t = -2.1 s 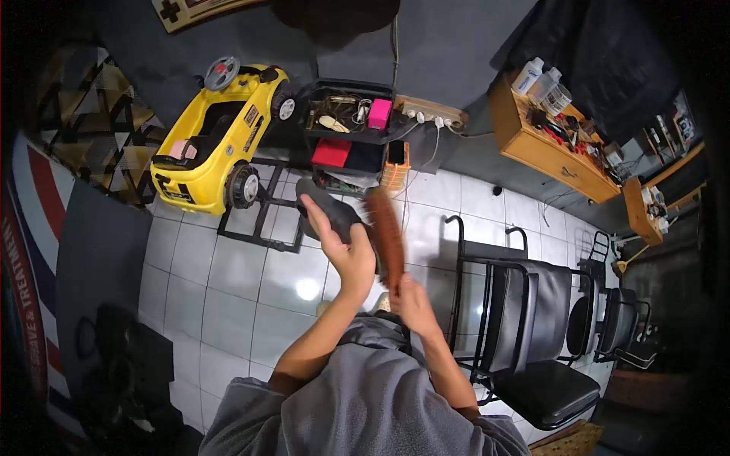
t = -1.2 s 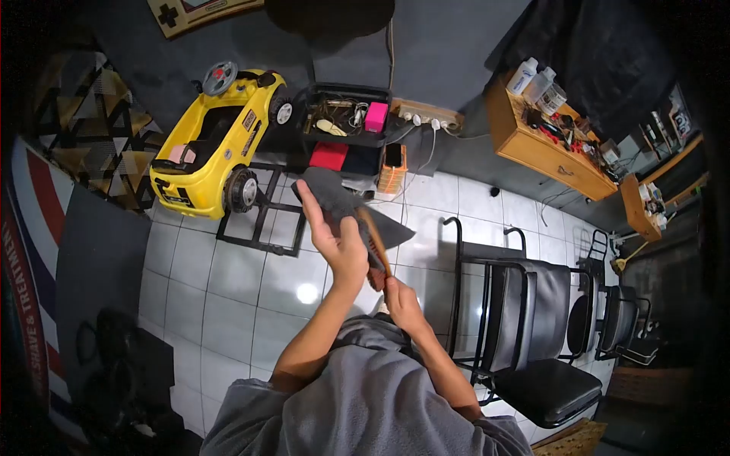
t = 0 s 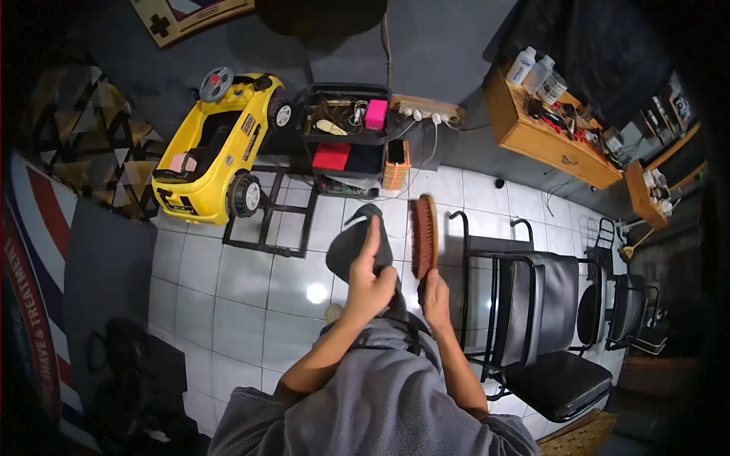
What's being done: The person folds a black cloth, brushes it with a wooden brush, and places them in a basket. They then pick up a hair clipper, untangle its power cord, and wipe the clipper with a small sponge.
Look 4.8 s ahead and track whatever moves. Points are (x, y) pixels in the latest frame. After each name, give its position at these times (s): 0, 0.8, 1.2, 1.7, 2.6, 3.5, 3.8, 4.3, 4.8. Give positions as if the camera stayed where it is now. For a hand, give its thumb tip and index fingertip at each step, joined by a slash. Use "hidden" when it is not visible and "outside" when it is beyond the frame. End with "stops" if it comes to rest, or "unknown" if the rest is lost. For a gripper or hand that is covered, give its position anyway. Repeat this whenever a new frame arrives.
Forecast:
dark gray cloth: (354, 246) (392, 255) (389, 288) (376, 261) (389, 276) (380, 258) (363, 239) (380, 259) (373, 296)
wooden brush: (425, 242) (437, 250) (403, 295) (408, 250) (422, 248) (462, 253) (409, 263) (486, 313) (416, 262)
left hand: (386, 268)/(377, 215) (384, 283)/(397, 244) (366, 293)/(388, 260) (381, 283)/(378, 259) (342, 262)/(347, 255) (324, 263)/(335, 244) (330, 305)/(344, 293) (331, 282)/(330, 272) (327, 282)/(334, 272)
right hand: (430, 272)/(419, 285) (448, 274)/(438, 295) (411, 296)/(425, 305) (385, 312)/(395, 283) (451, 276)/(452, 268) (450, 276)/(447, 255) (430, 294)/(424, 289) (455, 281)/(454, 256) (427, 296)/(425, 280)

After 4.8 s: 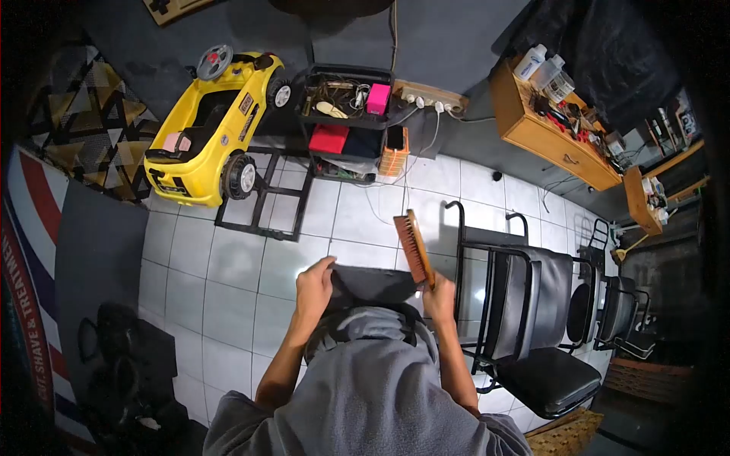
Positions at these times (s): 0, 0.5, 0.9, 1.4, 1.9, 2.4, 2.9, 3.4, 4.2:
dark gray cloth: (372, 285) (371, 223) (375, 274) (413, 246) (422, 259) (399, 245) (399, 254) (395, 255) (418, 268)
wooden brush: (416, 252) (415, 249) (426, 251) (484, 246) (464, 237) (449, 260) (439, 283) (445, 277) (470, 287)
left hand: (325, 270)/(332, 260) (327, 273)/(336, 266) (327, 255)/(325, 250) (381, 257)/(382, 243) (411, 271)/(413, 255) (375, 251)/(377, 239) (372, 250)/(375, 239) (356, 243)/(359, 232) (392, 271)/(400, 256)
right hand: (426, 287)/(425, 270) (431, 280)/(429, 270) (430, 285)/(433, 282) (431, 286)/(420, 269) (420, 268)/(422, 260) (445, 280)/(430, 262) (435, 285)/(428, 273) (429, 270)/(436, 261) (441, 285)/(452, 250)

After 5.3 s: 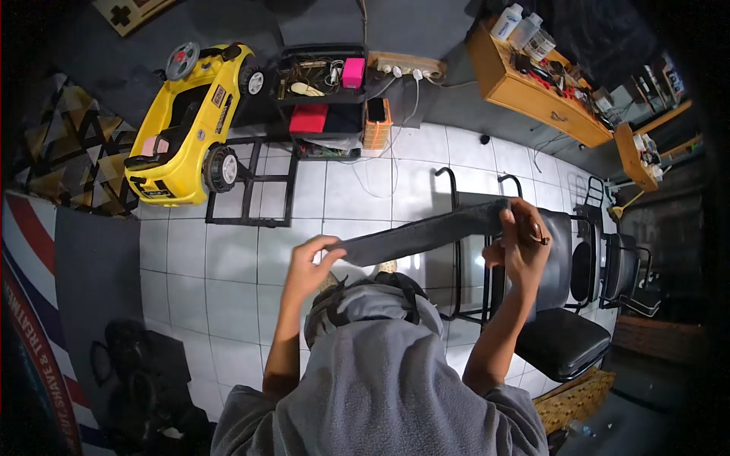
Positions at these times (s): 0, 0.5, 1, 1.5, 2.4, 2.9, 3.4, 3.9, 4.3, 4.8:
dark gray cloth: (420, 235) (384, 255) (378, 256) (388, 238) (371, 228) (374, 234) (377, 251) (379, 253) (356, 248) (321, 238)
wooden brush: (510, 244) (517, 245) (486, 245) (433, 237) (397, 268) (394, 286) (427, 253) (452, 245) (430, 256) (361, 263)
left hand: (341, 251)/(338, 243) (280, 233)/(283, 221) (299, 231)/(307, 235) (354, 227)/(353, 231) (355, 223)/(357, 227) (355, 225)/(359, 225) (359, 258)/(342, 242) (331, 216)/(333, 224) (328, 240)/(322, 225) (274, 239)/(303, 240)
right hand: (504, 210)/(505, 205) (503, 221)/(502, 215) (457, 237)/(455, 231) (421, 228)/(425, 210) (373, 251)/(378, 233) (373, 286)/(364, 263) (405, 267)/(413, 253) (423, 233)/(423, 230) (398, 251)/(402, 224) (314, 276)/(302, 257)

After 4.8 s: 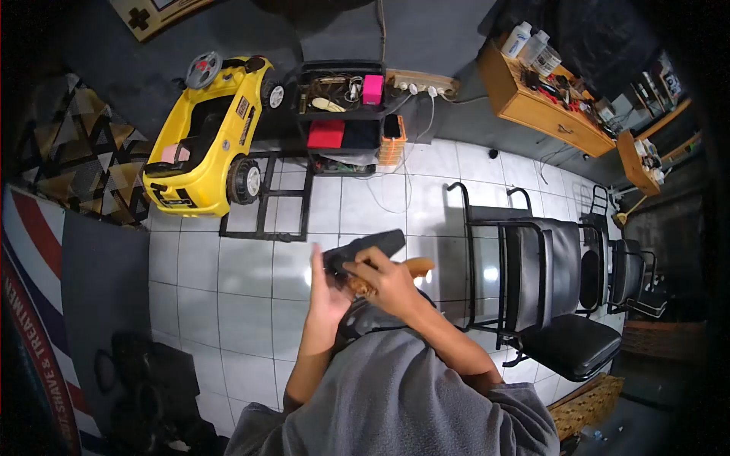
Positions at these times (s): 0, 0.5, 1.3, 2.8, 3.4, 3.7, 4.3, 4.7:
dark gray cloth: (365, 247) (336, 228) (388, 146) (367, 136) stops
wooden brush: (406, 270) (406, 267) (412, 164) (360, 159) (365, 143) (366, 169) (369, 156) (372, 173)
left hand: (317, 248)/(344, 251) (317, 248)/(323, 227) (359, 158)/(355, 158) (349, 135)/(348, 130) (351, 137)/(345, 128) (349, 143)/(345, 132) (355, 139)/(346, 136) (346, 136)/(341, 134)
right hand: (359, 284)/(348, 266) (389, 223)/(386, 212) (404, 158)/(405, 153) (361, 143)/(360, 149) (363, 142)/(374, 143) (359, 143)/(368, 145) (365, 151)/(370, 145) (361, 167)/(366, 161)

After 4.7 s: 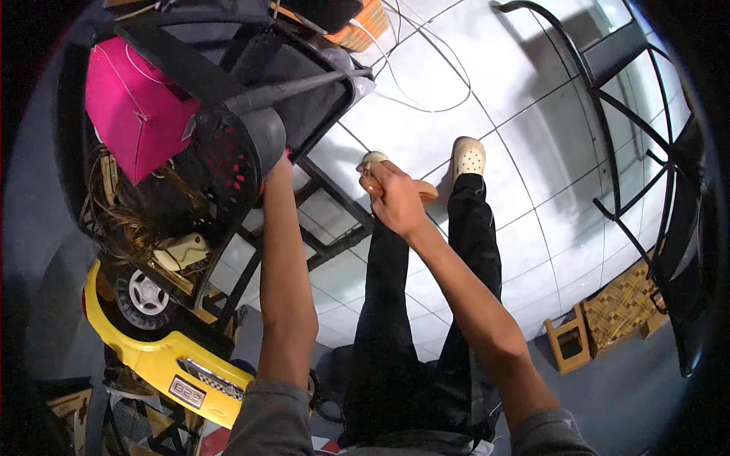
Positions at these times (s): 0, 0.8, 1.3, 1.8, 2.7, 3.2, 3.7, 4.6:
wooden brush: (406, 188) (466, 354) hidden hidden outside hidden hidden hidden
left hand: (269, 120)/(258, 116) (416, 316)/(427, 286) outside outside (594, 443)/(598, 442) (657, 399)/(659, 399) unknown
right hand: (372, 194)/(367, 171) (441, 378)/(449, 319) outside unknown

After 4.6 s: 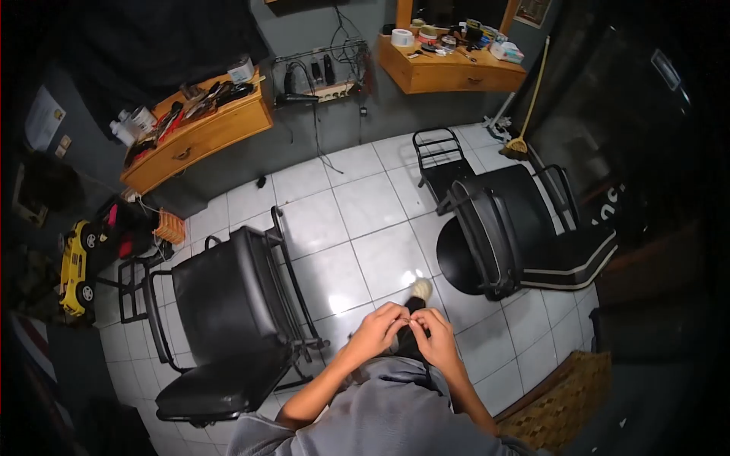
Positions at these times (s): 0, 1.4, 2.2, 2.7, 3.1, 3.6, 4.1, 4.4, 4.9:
wooden brush: (408, 320) (358, 44) (352, 39) (347, 37) hidden hidden hidden hidden hidden
left hand: (404, 323)/(405, 317) (354, 51)/(354, 51) (347, 55)/(347, 56) (313, 97)/(306, 100) (368, 230)/(361, 239) (361, 385)/(362, 394) outside outside outside
right hand: (413, 323)/(415, 318) (357, 49)/(358, 50) (349, 53)/(352, 45) (306, 76)/(294, 75) (316, 185)/(306, 196) (317, 383)/(313, 394) outside outside outside

